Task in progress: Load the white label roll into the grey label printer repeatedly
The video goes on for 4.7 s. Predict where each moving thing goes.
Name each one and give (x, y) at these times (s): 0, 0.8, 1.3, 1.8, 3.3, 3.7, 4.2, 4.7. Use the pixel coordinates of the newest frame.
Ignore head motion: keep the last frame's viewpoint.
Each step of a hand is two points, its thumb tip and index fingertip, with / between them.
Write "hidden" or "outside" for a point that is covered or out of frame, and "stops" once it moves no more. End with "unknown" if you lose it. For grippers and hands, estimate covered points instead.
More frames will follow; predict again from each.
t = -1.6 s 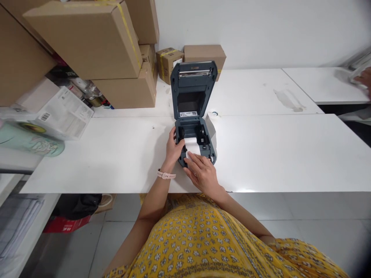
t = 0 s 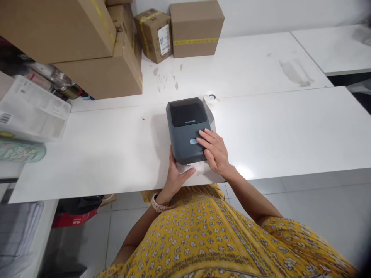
grey label printer: (189, 131) (190, 132) (190, 132) (193, 132) (187, 116) stops
small narrow white label roll: hidden hidden hidden hidden (190, 133) (241, 122) (224, 128) (224, 128)
large wide white label roll: (209, 104) (209, 104) (209, 104) (209, 104) (209, 104) (209, 104) (209, 104) (219, 99)
right hand: (206, 149)/(194, 138) (209, 151)/(198, 138) (199, 151)/(193, 143) (211, 150)/(208, 129) (187, 133)/(176, 131) (242, 127)/(233, 113) (230, 120)/(225, 108) (213, 100)/(210, 88)

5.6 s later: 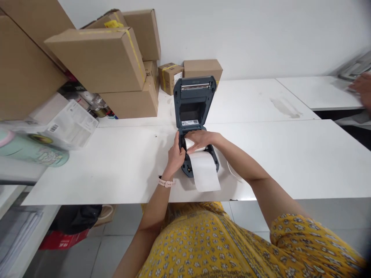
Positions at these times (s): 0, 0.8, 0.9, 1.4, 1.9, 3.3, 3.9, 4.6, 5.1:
grey label printer: (195, 134) (194, 134) (194, 134) (193, 133) (193, 132) (194, 133) (194, 133) (200, 140) (199, 147)
left hand: (183, 149)/(178, 131) (184, 147)/(180, 131) (184, 147)/(180, 131) (184, 147)/(180, 131) (185, 146)/(180, 131) (184, 146)/(181, 133) (192, 158)/(179, 146) (197, 173)/(180, 154) (191, 160)/(177, 148)
right hand: (187, 154)/(184, 140) (192, 177)/(190, 159) (193, 178)/(190, 160) (193, 178)/(190, 160) (193, 178)/(191, 163) (195, 177)/(190, 165) (199, 178)/(193, 166) (227, 113)/(210, 113) (212, 159)/(214, 140)

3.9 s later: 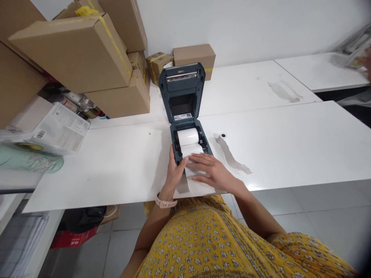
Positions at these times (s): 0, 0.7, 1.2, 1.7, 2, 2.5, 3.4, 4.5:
grey label printer: (186, 127) (191, 135) (191, 142) stops
left hand: (185, 154)/(172, 142) (191, 169)/(174, 151) (184, 157)/(170, 144) (184, 162)/(172, 147) (194, 180)/(193, 186) (201, 184)/(201, 187) (184, 169)/(173, 154) (188, 169)/(172, 153)
right hand: (193, 175)/(186, 162) (215, 104)/(199, 106) (205, 154)/(207, 134) (206, 154)/(210, 135) (206, 153)/(200, 141) (204, 154)/(195, 151) (201, 159)/(196, 150) (195, 164)/(194, 151)

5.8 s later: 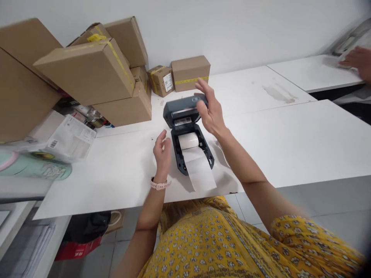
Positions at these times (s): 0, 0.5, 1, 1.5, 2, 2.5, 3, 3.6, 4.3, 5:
small narrow white label roll: (221, 141) (221, 141) (221, 141) (221, 141) (221, 141) (221, 134) (190, 145) stops
large wide white label roll: (188, 141) (188, 141) (189, 140) (210, 115) (205, 125) stops
left hand: (168, 139)/(166, 131) (177, 148)/(173, 140) (175, 149)/(173, 140) (175, 149)/(173, 140) (175, 149)/(173, 140) (175, 149)/(173, 141) (175, 149)/(173, 140) (175, 149)/(173, 140) (177, 148)/(174, 140) (188, 152)/(173, 141)
right hand: (199, 103)/(196, 79) (186, 84)/(186, 76) (187, 151)/(178, 137) (208, 119)/(204, 98) (211, 125)/(211, 113) (221, 135)/(212, 130) (189, 148)/(181, 143) (192, 159)/(188, 159) (198, 166)/(190, 167) (202, 169)/(193, 170)

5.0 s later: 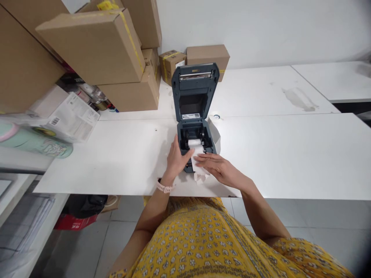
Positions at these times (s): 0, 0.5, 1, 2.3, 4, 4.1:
grey label printer: (194, 126) (196, 128) (197, 142) (198, 143) (196, 129) (196, 128)
left hand: (193, 149)/(178, 135) (198, 167)/(176, 151) (200, 174)/(180, 154) (210, 173)/(210, 183) (188, 141)/(180, 128) (187, 141)/(180, 127)
right hand: (206, 169)/(195, 168) (225, 56)/(207, 58) (215, 161)/(207, 154) (219, 162)/(208, 158) (225, 47)/(204, 51) (217, 39)/(201, 51)

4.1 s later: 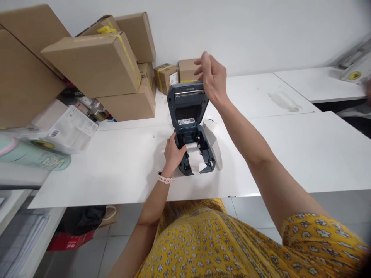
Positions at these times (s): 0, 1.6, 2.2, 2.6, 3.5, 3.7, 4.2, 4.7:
small narrow white label roll: (192, 147) (220, 139) stops
large wide white label roll: (209, 126) (209, 126) (210, 124) (199, 124) (191, 141) stops
right hand: (203, 57)/(191, 66) (221, 142)/(217, 134) (210, 130)/(207, 119) (198, 139)/(191, 127) (186, 149)/(182, 135) (190, 161)/(185, 149) (188, 176)/(184, 158) (189, 177)/(184, 160)

